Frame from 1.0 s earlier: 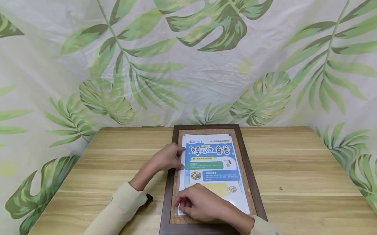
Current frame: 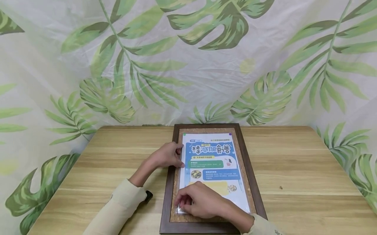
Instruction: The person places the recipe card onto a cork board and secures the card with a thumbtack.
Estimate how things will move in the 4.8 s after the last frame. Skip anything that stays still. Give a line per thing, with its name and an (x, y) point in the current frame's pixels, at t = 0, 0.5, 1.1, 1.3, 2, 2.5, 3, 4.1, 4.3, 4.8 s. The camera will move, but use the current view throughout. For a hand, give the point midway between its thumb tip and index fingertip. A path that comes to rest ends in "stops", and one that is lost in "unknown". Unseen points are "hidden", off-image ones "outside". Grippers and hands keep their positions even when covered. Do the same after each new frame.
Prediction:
right hand: (173, 206) (172, 207) (174, 205) (174, 203) (173, 205) (179, 206) (188, 204) (212, 203) (215, 203) (227, 200)

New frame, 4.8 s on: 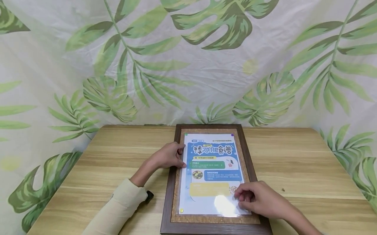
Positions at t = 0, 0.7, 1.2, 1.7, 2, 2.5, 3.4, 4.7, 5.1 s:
right hand: (228, 201) (249, 191) (265, 182) (272, 183) (273, 184) (271, 189) (256, 199) (238, 210) (237, 209)

